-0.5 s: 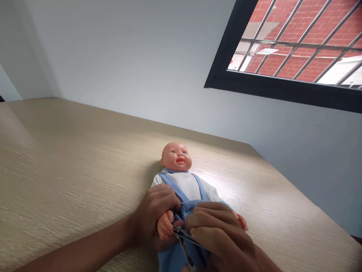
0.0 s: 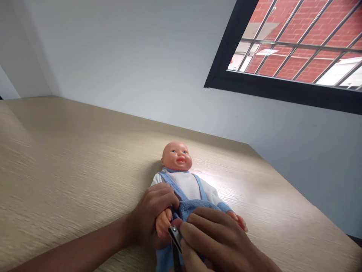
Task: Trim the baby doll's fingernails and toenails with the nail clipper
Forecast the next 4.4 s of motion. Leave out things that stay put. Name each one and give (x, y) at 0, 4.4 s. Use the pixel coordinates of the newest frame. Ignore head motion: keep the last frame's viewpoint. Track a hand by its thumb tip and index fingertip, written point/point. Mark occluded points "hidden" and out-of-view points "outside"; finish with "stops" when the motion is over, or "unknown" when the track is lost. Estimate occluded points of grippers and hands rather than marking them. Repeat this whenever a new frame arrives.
baby doll in blue overalls: (186, 196) (189, 209)
left hand: (181, 226)/(174, 216) (176, 205)/(170, 209)

